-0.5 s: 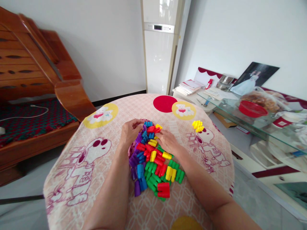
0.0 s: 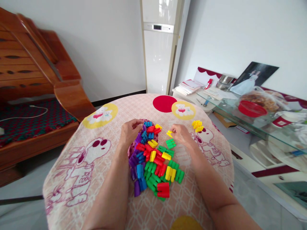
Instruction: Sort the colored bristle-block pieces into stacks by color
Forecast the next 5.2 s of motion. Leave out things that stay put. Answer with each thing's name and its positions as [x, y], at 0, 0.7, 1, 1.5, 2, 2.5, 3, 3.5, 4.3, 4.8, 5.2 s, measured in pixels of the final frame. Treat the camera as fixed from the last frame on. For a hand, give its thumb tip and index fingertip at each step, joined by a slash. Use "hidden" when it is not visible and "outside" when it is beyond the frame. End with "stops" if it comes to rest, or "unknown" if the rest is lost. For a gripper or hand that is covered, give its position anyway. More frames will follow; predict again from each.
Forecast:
yellow block: [170, 134] [185, 127] [192, 125] [192, 126] [193, 125] hidden hidden hidden hidden hidden hidden
yellow block: hidden hidden hidden hidden hidden [168, 141] [176, 137] [189, 132] [193, 127] hidden hidden
green block: [171, 144] [171, 144] [171, 144] [171, 144] [169, 144] [164, 143] [168, 144] stops
right hand: [173, 134]/[170, 131] [188, 125]/[186, 125] [194, 123]/[193, 122] [196, 123]/[194, 121] [175, 144]/[175, 145] [167, 149]/[169, 148] [176, 138]/[175, 136] [188, 127]/[187, 128] [194, 124]/[194, 123] [153, 144]/[150, 143] [158, 146]/[151, 144]

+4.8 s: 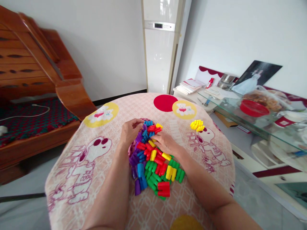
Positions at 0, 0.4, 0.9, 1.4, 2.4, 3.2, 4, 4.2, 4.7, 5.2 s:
yellow block: [152, 143] [153, 145] [158, 138] [193, 118] hidden hidden hidden hidden hidden hidden
yellow block: [153, 155] [153, 155] [153, 155] [153, 155] [153, 155] [152, 156] [175, 127] [188, 120] [190, 122] hidden
right hand: [154, 143]/[151, 142] [158, 145]/[151, 143] [163, 138]/[158, 136] [196, 118]/[196, 117] unknown

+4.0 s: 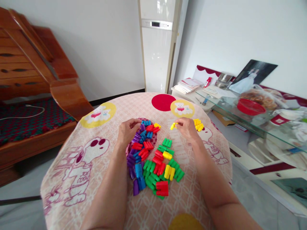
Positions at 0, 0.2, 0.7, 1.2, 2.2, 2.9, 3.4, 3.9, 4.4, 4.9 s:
yellow block: [173, 127] [186, 119] [188, 121] hidden hidden hidden hidden hidden hidden hidden
yellow block: [157, 125] [157, 125] [157, 125] [157, 125] [189, 123] [189, 124] hidden hidden hidden hidden
yellow block: [167, 155] [167, 155] [167, 155] [167, 155] [167, 155] [167, 155] [165, 152] [194, 131] stops
right hand: [177, 125]/[174, 125] [190, 119]/[186, 117] [191, 119]/[188, 120] [170, 124]/[164, 122] [193, 125]/[188, 122] [191, 125]/[187, 124] [166, 155]/[165, 154] [196, 130]/[196, 127] [199, 127]/[197, 128] [169, 164]/[170, 160]

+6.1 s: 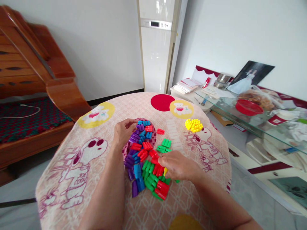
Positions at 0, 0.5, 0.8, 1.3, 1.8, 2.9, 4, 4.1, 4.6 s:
yellow block: [166, 171] [176, 144] [177, 142] [190, 130] [191, 129] [188, 131] [188, 131] [188, 131] hidden
red block: hidden hidden hidden [143, 155] [143, 155] [143, 155] [142, 158] [141, 159] [170, 122]
left hand: [137, 125]/[138, 123] [137, 124]/[138, 123] [137, 125]/[138, 123] [137, 124]/[138, 123] [132, 124]/[134, 122] [128, 127]/[131, 125] stops
right hand: [164, 174]/[165, 170] [181, 141]/[180, 140] [179, 144]/[178, 144] [192, 132]/[191, 131] [192, 130]/[194, 127] [149, 136]/[148, 132] [144, 159]/[144, 158] [144, 157]/[144, 157] [168, 123]/[170, 124]

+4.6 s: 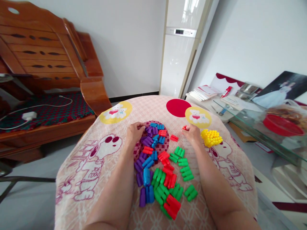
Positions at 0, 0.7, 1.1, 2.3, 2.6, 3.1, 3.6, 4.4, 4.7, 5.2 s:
red block: [166, 162] [166, 162] [166, 160] [189, 138] [190, 135] [192, 132] [190, 130] [187, 126] [186, 124] [184, 126]
right hand: [182, 129]/[185, 131] [185, 128]/[185, 129] [168, 153]/[168, 149] [191, 133]/[190, 131] [189, 137]/[192, 135] [190, 135]/[192, 137] [192, 133]/[189, 129] [188, 126]/[186, 124] [187, 125]/[184, 124] [181, 130]/[178, 126]

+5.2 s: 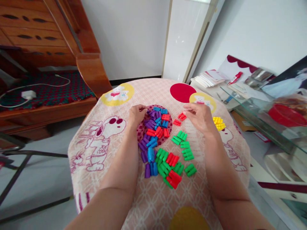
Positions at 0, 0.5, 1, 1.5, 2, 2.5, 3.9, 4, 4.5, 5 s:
red block: [187, 112] [185, 113] [185, 113] [185, 113] [185, 109] [185, 107] [187, 104] [187, 104] hidden hidden
red block: [172, 160] [176, 160] [189, 119] [192, 111] hidden hidden hidden hidden hidden hidden
right hand: [185, 114]/[183, 111] [173, 159]/[174, 160] [194, 117]/[193, 119] [191, 113]/[193, 112] [187, 111]/[189, 105] [187, 110]/[186, 107] [187, 111]/[184, 107] [188, 110]/[186, 106] [187, 102]/[183, 103] [194, 106]/[193, 106]

